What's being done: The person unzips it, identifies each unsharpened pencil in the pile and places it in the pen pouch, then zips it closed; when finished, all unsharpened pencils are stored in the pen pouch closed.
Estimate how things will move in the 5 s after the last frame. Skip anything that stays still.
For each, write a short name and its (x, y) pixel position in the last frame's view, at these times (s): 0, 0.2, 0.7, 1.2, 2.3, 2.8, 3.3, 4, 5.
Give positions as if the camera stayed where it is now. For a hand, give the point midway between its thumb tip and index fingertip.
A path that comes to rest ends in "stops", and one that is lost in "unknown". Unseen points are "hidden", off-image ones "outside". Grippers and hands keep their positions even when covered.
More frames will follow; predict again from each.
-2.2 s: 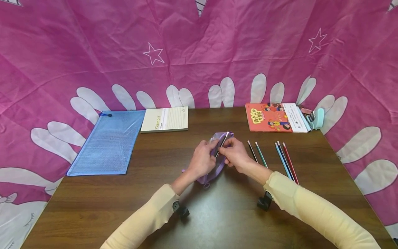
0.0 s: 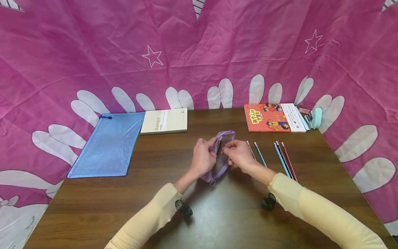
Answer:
purple mesh pen pouch: (219, 158) (219, 157) (220, 159) (220, 159) (209, 158) (210, 153) (211, 148) (217, 152) (219, 154)
left hand: (211, 146) (209, 144) (210, 146) (211, 148) (200, 150) (184, 165) (186, 152) (190, 152) (193, 155)
right hand: (223, 148) (232, 142) (274, 144) (271, 147) (231, 146) (236, 142) (222, 143) (184, 155) (187, 157)

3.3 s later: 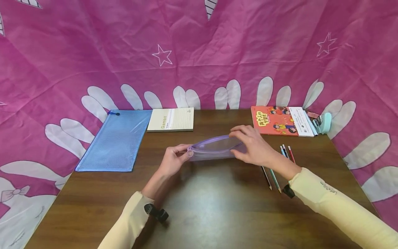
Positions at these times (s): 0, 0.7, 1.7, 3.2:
purple mesh pen pouch: (216, 149) (223, 153) (224, 154) (227, 150)
right hand: (228, 144) (190, 154) (193, 156) (204, 150)

